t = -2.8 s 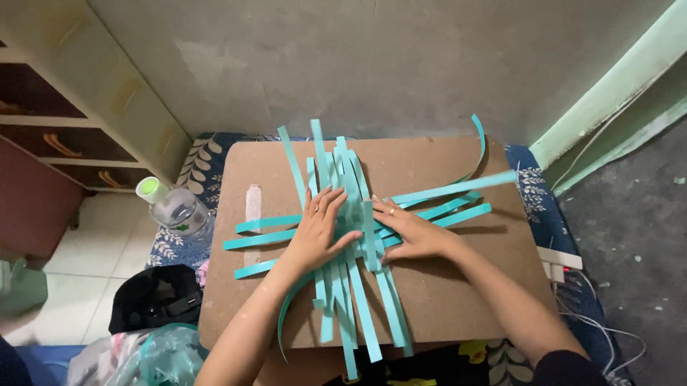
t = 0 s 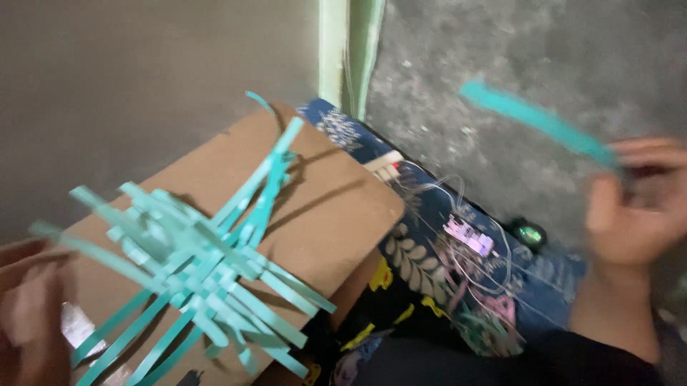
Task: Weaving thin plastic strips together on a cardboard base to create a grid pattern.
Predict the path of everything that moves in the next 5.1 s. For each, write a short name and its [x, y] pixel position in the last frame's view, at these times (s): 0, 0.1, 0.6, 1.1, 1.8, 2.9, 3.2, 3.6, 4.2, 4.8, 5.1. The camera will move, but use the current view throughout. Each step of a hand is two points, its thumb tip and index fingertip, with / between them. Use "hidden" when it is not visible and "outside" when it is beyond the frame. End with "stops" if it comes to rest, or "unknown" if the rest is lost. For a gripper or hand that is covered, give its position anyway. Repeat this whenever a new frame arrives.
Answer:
woven turquoise plastic strips: [199, 277] [199, 277] [199, 277] [199, 277] [199, 277] [199, 277] [199, 277] [199, 277] [188, 258] [193, 256] [194, 252]
single turquoise plastic strip: [574, 142] [478, 155] [119, 291] [53, 256] [100, 179] [144, 226] [314, 173] [339, 233] [309, 239] [320, 225] [320, 227]
left hand: [51, 265]/[67, 247] [127, 298]/[103, 259] [86, 278]/[91, 219] outside outside outside outside [160, 213]/[147, 190] [233, 237]/[220, 213] [243, 236]/[224, 210] [244, 236]/[227, 213]
right hand: [608, 165]/[624, 166] [500, 166]/[516, 164] [202, 291]/[163, 286] [165, 236]/[123, 244] [180, 183]/[172, 186] [163, 172]/[135, 158] [298, 143]/[287, 156] [308, 223]/[312, 223] [277, 225]/[275, 224] [261, 215]/[264, 220] [271, 219]/[271, 222]

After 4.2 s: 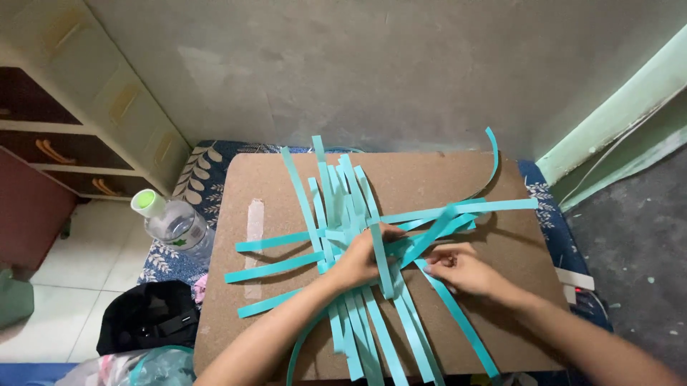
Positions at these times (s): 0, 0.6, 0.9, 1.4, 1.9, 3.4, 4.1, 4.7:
single turquoise plastic strip: [457, 315] [481, 323] [479, 325] [466, 327] [478, 324] [426, 356] stops
left hand: [397, 260]/[403, 233] [399, 259]/[402, 227] [401, 261]/[404, 233] [399, 262]/[405, 239] [326, 183]/[308, 158] [348, 221]/[354, 199] [346, 228]/[360, 200] [355, 234]/[363, 210]
right hand: [430, 270]/[429, 268] [427, 255]/[428, 261] [434, 266]/[433, 269] [431, 272]/[435, 276] [454, 290]/[454, 293] [368, 287]/[372, 289] [368, 290]/[377, 292] [367, 290]/[372, 285]

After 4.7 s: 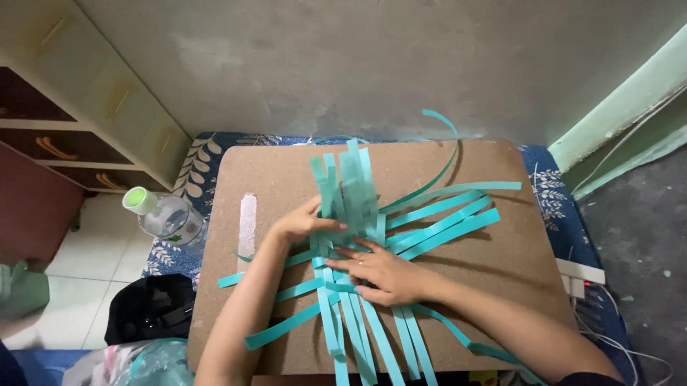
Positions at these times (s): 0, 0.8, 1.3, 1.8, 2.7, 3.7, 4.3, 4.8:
woven turquoise plastic strips: [350, 244] [334, 254] [338, 262] [362, 260] [358, 271] [348, 252] [347, 255] [334, 254]
left hand: [346, 231]/[355, 206] [341, 229]/[348, 205] [350, 248]/[369, 224] [345, 251]/[381, 231] [348, 259]/[380, 234] [350, 235]/[360, 225] [359, 218]/[372, 211] [336, 214]/[343, 200]
right hand: [355, 289]/[361, 284] [331, 282]/[331, 256] [344, 275]/[346, 261] [360, 277]/[358, 260] [390, 321]/[388, 306] [364, 302]/[354, 276] [358, 292]/[352, 271] [392, 209]/[374, 191]

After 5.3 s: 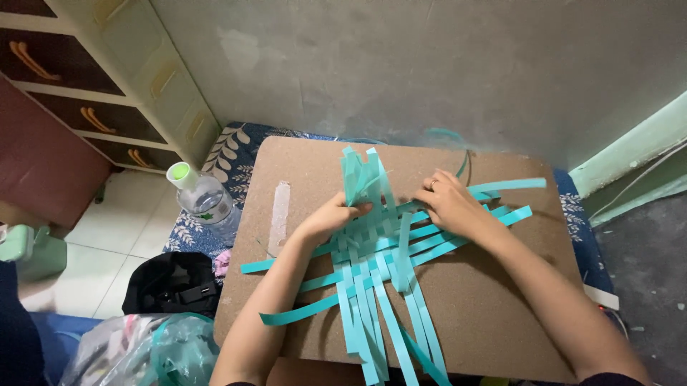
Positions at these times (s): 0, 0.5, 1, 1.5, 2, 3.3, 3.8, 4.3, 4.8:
woven turquoise plastic strips: [370, 242] [368, 246] [365, 245] [363, 247] [364, 248] [363, 246] [356, 251] [362, 248] [365, 252]
left hand: [373, 206]/[380, 195] [370, 206]/[377, 199] [367, 207]/[373, 197] [371, 207]/[379, 202] [366, 208]/[370, 201] [364, 210]/[369, 209] [366, 214]/[374, 208] [373, 226]/[378, 216] [373, 218]/[377, 215]
right hand: [426, 204]/[419, 200] [410, 216]/[405, 207] [407, 216]/[398, 210] [392, 216]/[390, 218] [395, 212]/[398, 213] [396, 220]/[386, 215] [362, 247]/[355, 236] [365, 250]/[358, 237] [383, 263]/[376, 257]

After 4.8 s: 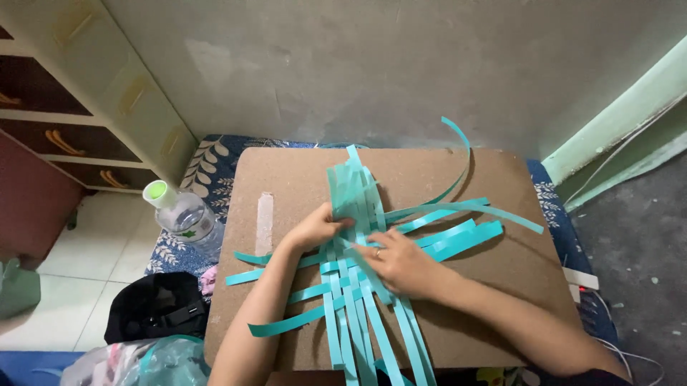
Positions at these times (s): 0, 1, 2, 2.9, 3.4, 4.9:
woven turquoise plastic strips: [352, 255] [354, 256] [363, 246] [356, 251] stops
right hand: [371, 265]/[363, 260] [368, 258]/[360, 245] [472, 197]/[458, 193] [452, 183]/[434, 166] [472, 196]/[462, 189] [446, 194]/[458, 201]

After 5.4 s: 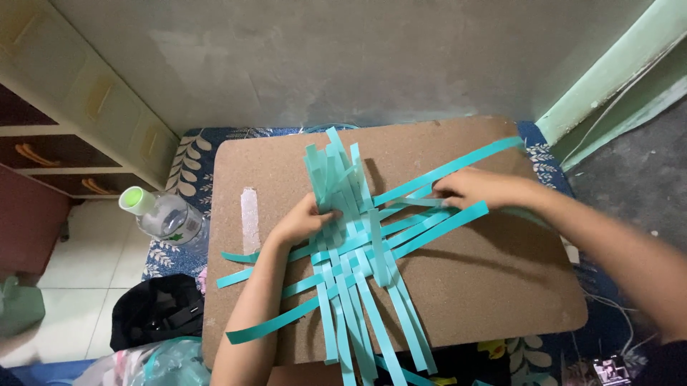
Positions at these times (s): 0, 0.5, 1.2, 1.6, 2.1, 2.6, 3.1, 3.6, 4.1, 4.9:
left hand: [338, 217]/[346, 197] [340, 216]/[348, 197] [339, 217]/[345, 196] [338, 218]/[347, 199] [341, 218]/[349, 196] [341, 217]/[347, 198] [339, 219]/[346, 197] [338, 215]/[345, 210] stops
right hand: [441, 201]/[442, 202] [459, 197]/[445, 193] [448, 202]/[458, 203] [452, 209]/[458, 201] [443, 204]/[438, 194] [435, 258]/[438, 252] [432, 265]/[422, 263] [415, 281]/[403, 279] [418, 277]/[399, 282] [411, 273]/[409, 268]

